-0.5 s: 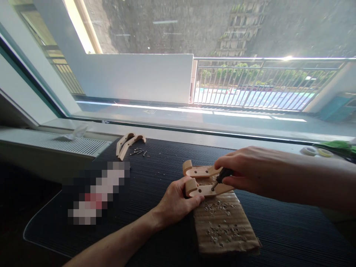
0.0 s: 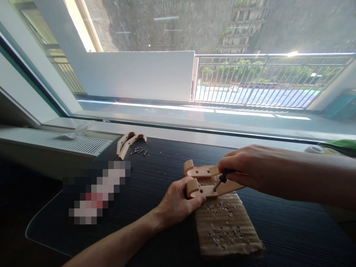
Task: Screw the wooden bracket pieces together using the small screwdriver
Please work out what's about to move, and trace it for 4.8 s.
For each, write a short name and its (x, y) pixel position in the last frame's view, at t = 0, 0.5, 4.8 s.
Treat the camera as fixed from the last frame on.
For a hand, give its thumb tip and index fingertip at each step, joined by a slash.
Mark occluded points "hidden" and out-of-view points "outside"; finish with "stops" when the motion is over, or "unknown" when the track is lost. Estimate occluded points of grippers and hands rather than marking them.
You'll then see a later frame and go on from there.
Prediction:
small black and red screwdriver: (224, 177) (225, 176) (225, 186)
right hand: (234, 177)/(242, 188) (239, 181)/(232, 183) (226, 187)/(224, 199)

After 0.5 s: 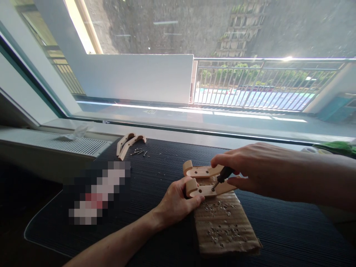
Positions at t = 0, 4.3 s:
small black and red screwdriver: (223, 175) (222, 184)
right hand: (236, 180)/(230, 182) (224, 186)/(222, 197)

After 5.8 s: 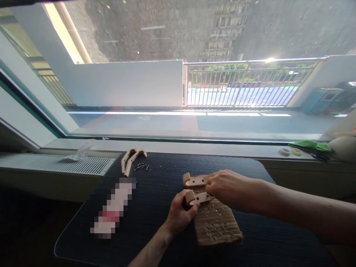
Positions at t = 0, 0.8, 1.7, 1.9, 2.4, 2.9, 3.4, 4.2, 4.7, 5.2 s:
right hand: (216, 192)/(216, 199) (216, 188)/(213, 196) (218, 185)/(216, 191) (216, 187)/(217, 192) (217, 185)/(216, 190) (219, 187)/(214, 187) (218, 186)/(214, 191) (216, 184)/(219, 189) (222, 184)/(215, 187) (216, 184)/(218, 191)

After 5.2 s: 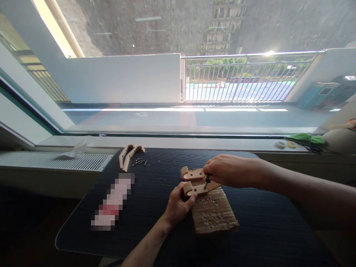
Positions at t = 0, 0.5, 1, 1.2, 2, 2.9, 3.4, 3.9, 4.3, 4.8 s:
right hand: (213, 176)/(214, 182) (216, 175)/(213, 182) (214, 176)/(216, 181) (216, 178)/(210, 177) (212, 177)/(211, 176) (215, 179)/(211, 176) (210, 176)/(215, 180) (218, 177)/(215, 182) (212, 176)/(216, 181) (214, 175)/(213, 181)

